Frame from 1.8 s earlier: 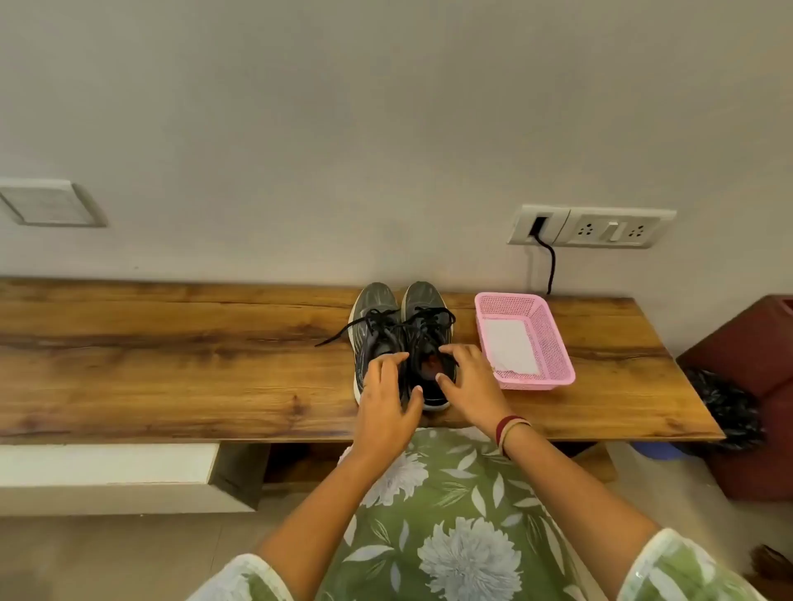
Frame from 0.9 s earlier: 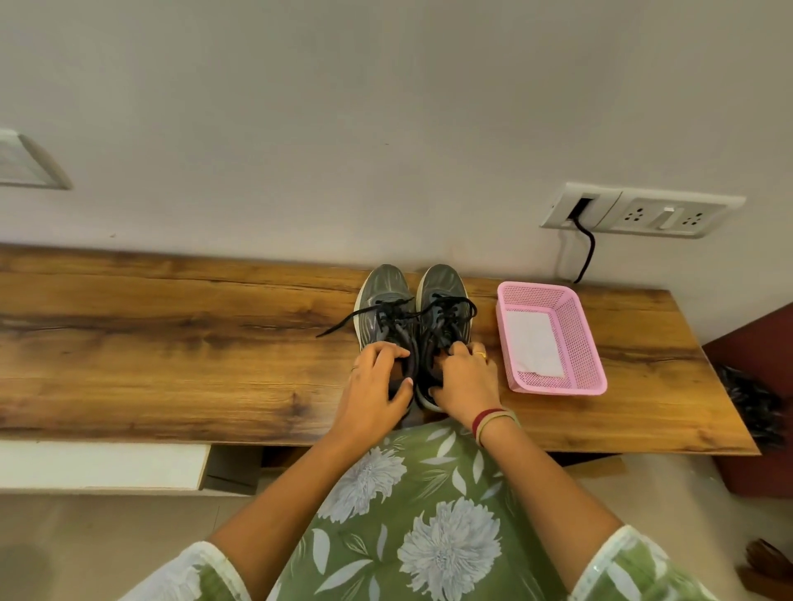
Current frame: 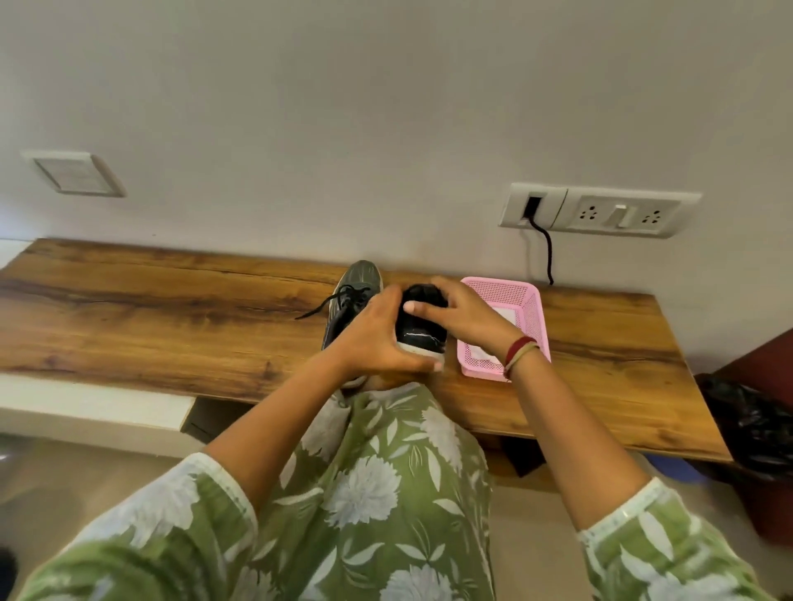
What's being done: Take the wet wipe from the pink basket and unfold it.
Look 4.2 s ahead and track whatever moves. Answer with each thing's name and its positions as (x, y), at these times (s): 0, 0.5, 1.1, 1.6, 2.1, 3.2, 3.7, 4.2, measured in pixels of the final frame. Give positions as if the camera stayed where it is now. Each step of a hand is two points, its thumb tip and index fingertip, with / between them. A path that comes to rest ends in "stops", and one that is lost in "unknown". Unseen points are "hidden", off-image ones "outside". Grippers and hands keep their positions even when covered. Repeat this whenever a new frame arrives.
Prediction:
black and grey sneaker with white sole: (421, 322) (403, 342) (368, 347) (375, 357) (374, 357) (376, 336) stops
white wet wipe: (501, 322) (501, 322) (501, 322) (489, 328) (490, 323) (514, 307) (500, 334) (479, 331)
left hand: (443, 361)/(422, 297) (428, 313)/(401, 334) (376, 323)/(350, 352) (376, 349)/(355, 381) (377, 356)/(350, 382) (475, 297)/(476, 295) (490, 315)/(503, 311) (461, 316)/(478, 315)
right hand: (403, 305)/(408, 297) (400, 296)/(414, 291) (472, 340)/(470, 337) (473, 360)/(476, 350) (472, 350)/(473, 348) (532, 293)/(529, 289) (491, 303)/(488, 299) (466, 327)/(470, 314)

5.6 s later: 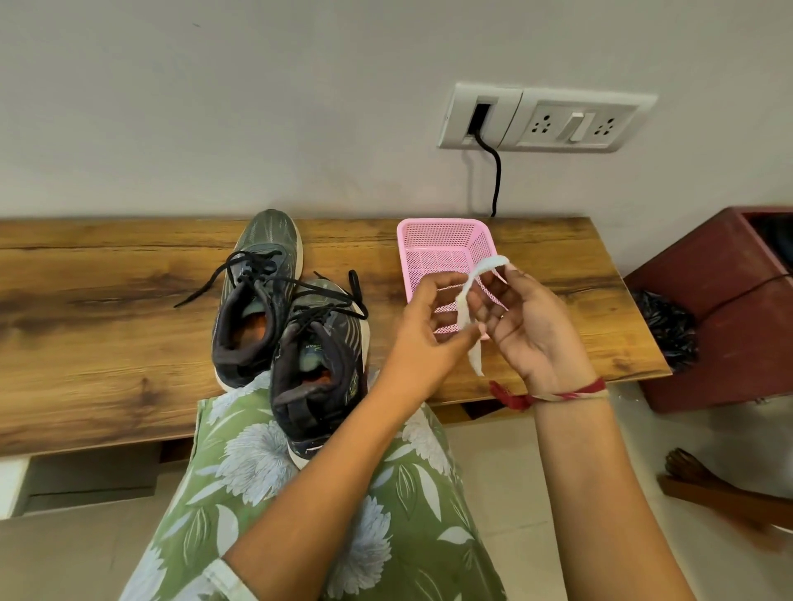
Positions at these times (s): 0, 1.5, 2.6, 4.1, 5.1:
white wet wipe: (468, 301) (444, 293) (434, 293) (554, 322) (570, 342)
white wet wipe: hidden hidden hidden (459, 288) (502, 287)
left hand: (481, 323)/(470, 279) (450, 304)/(456, 280) (378, 275)/(383, 272) (405, 229)/(415, 236) (435, 235)/(422, 237)
right hand: (502, 267)/(496, 264) (454, 282)/(444, 285) (491, 280)/(495, 295) (560, 240)/(547, 246) (516, 270)/(527, 293)

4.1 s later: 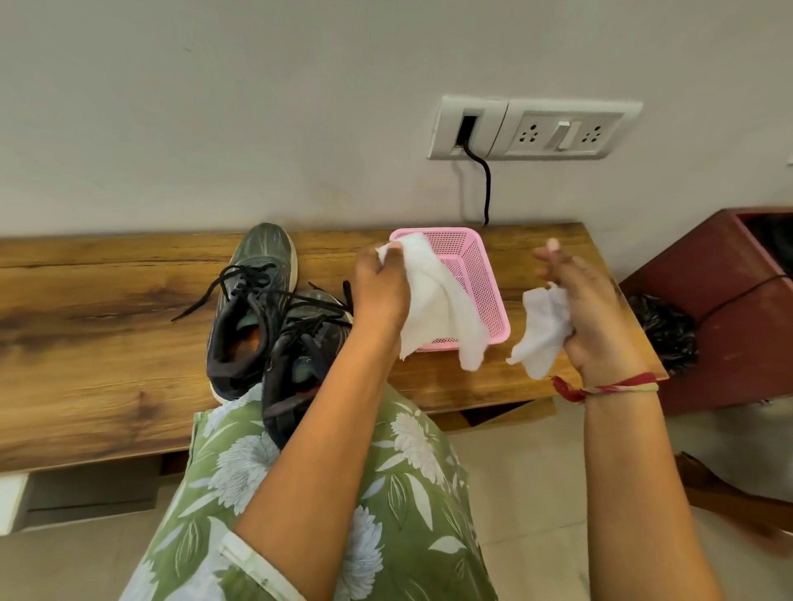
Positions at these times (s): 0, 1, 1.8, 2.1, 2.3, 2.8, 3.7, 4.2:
white wet wipe: (541, 330) (557, 349) (528, 322) (498, 333) (502, 332) (489, 327) (480, 303) (415, 366)
white wet wipe: (434, 301) (473, 301) (452, 277) (469, 264) (461, 276) (459, 272) (420, 297) (420, 297)
left hand: (392, 241)/(402, 248) (421, 247)/(410, 248) (437, 252)/(439, 246) (457, 229)/(464, 230) (433, 243)/(430, 245) (445, 265)/(440, 243) (447, 234)/(445, 231) (393, 332)/(389, 345)
right hand: (544, 249)/(532, 254) (502, 278)/(514, 301) (508, 246)/(510, 244) (497, 264)/(469, 267) (485, 278)/(484, 278) (479, 268)/(478, 261) (472, 238)/(471, 240) (439, 266)/(408, 267)

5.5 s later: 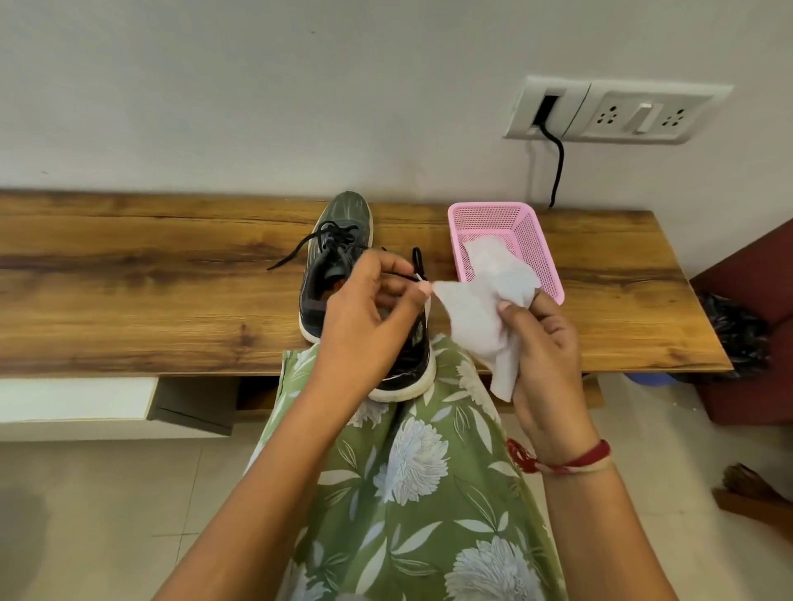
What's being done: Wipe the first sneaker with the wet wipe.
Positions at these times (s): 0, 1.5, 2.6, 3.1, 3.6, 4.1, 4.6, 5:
black and grey sneaker with white sole: (404, 347) (409, 293) (424, 322) (430, 319) (430, 306) (437, 312) stops
white wet wipe: (483, 320) (497, 308) (497, 348) (501, 348) (460, 341) (452, 360) (450, 362) (433, 374)
left hand: (424, 279)/(410, 269) (395, 303)/(396, 326) (454, 333)/(423, 343) (447, 313)/(437, 342) (441, 294)/(407, 330) (456, 294)/(420, 324) (451, 293)/(415, 323) (445, 289)/(420, 331)
right hand: (497, 303)/(495, 283) (501, 273)/(484, 280) (502, 340)/(498, 333) (498, 343)/(501, 336) (469, 368)/(457, 335) (471, 391)/(453, 357) (467, 393)/(450, 356) (446, 402)/(431, 368)

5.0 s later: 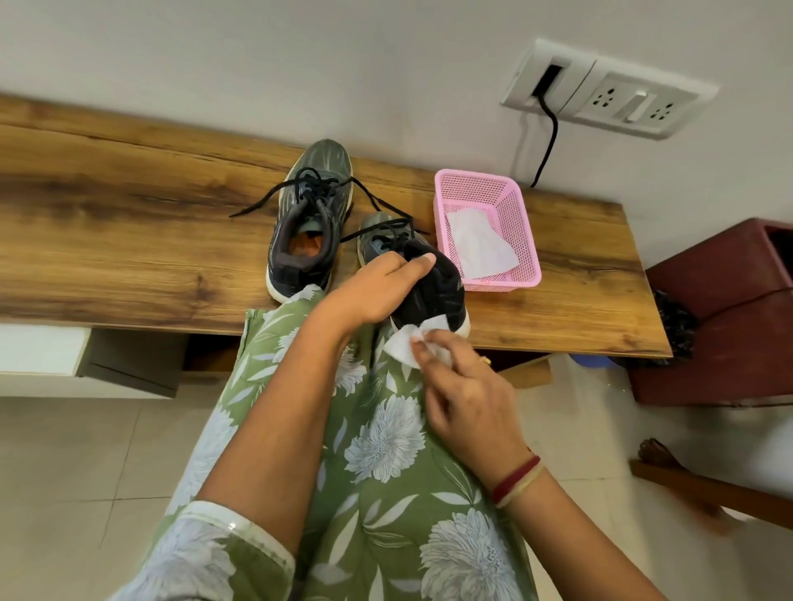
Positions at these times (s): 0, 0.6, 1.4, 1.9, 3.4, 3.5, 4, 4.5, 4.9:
white wet wipe: (416, 343) (418, 340) (450, 304) (449, 304) (409, 307) (412, 298) (417, 325) (421, 329) (411, 320)
left hand: (436, 255)/(406, 297) (439, 255)/(407, 286) (429, 256)/(413, 293) (426, 255)/(407, 291) (419, 249)/(417, 281) (421, 247)/(419, 275) (419, 254)/(430, 286) stops
right hand: (429, 373)/(415, 337) (431, 368)/(414, 341) (450, 338)/(446, 295) (448, 338)/(451, 291) (425, 343)/(407, 295) (428, 338)/(412, 288) (438, 345)/(405, 322) (444, 352)/(417, 324) (438, 353)/(410, 308)

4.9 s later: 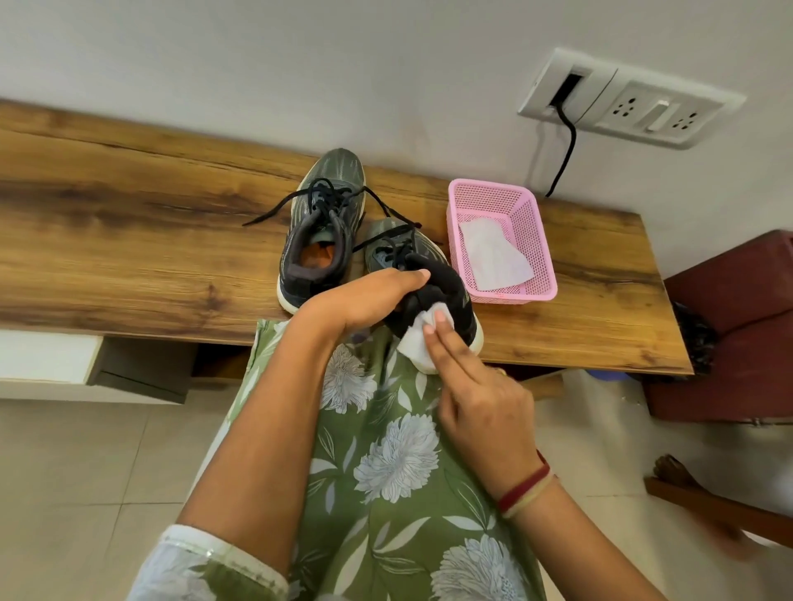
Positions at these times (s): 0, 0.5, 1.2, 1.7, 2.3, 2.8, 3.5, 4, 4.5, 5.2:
black and grey sneaker with white sole: (426, 288) (427, 286) (425, 283) (423, 294) (404, 289) (393, 274) (397, 269) (399, 273) (396, 281) (393, 272)
white wet wipe: (424, 337) (432, 335) (436, 318) (502, 297) (438, 303) (413, 294) (407, 325) (408, 330) (420, 273) (421, 307)
left hand: (431, 270)/(440, 307) (436, 267)/(451, 298) (437, 267)/(452, 300) (430, 271)/(446, 302) (407, 283)/(421, 310) (407, 304)/(420, 302) (388, 289)/(415, 303) (384, 281)/(415, 292) (390, 281)/(415, 291) (389, 282)/(417, 299)
right hand: (451, 372)/(423, 325) (457, 372)/(434, 321) (455, 365)/(435, 305) (517, 343)/(506, 285) (441, 343)/(440, 291) (435, 307)/(411, 269) (426, 375)/(399, 318) (435, 385)/(392, 340) (444, 273)/(421, 256) (434, 346)/(413, 297)

